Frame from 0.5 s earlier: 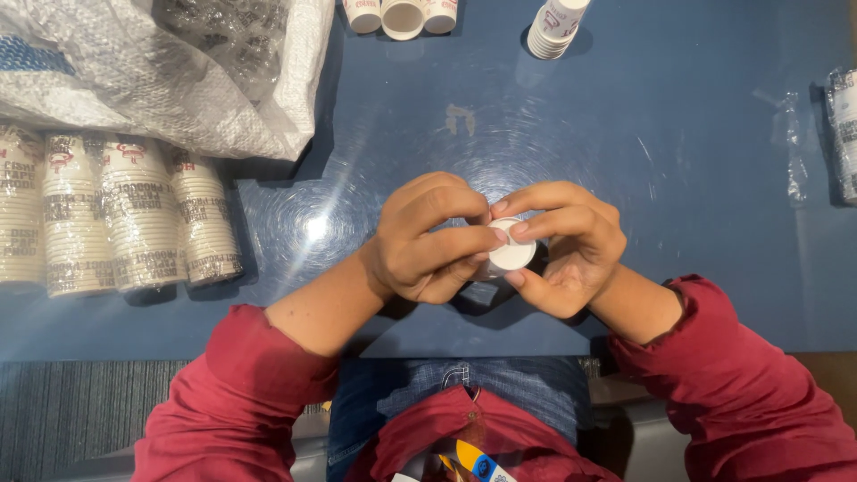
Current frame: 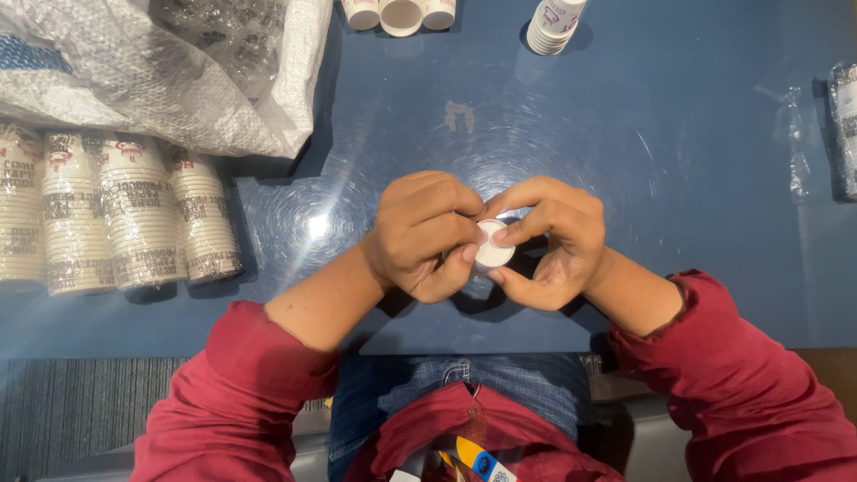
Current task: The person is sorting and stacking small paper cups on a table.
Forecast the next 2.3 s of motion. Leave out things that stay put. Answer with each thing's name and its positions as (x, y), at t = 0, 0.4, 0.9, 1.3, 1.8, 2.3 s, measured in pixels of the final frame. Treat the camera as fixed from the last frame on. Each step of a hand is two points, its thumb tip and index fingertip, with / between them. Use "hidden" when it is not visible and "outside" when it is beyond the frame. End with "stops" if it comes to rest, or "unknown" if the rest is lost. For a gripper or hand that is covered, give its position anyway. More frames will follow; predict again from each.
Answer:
short stack of red-printed paper cups: (552, 28) (552, 28) (552, 28) (480, 75) (465, 92) (458, 69)
single white paper cup with red print: (565, 7) (565, 7) (565, 7) (503, 34) (504, 34) (558, 28)
left hand: (482, 244)/(477, 235) (481, 275)/(476, 222) (378, 75)/(411, 57) (485, 111)/(437, 34) (471, 116)/(456, 68) (438, 98)/(420, 32)
right hand: (491, 265)/(511, 234) (528, 269)/(515, 208) (525, 62)/outside (494, 112)/(479, 49) (494, 117)/(482, 56) (545, 68)/(549, 56)

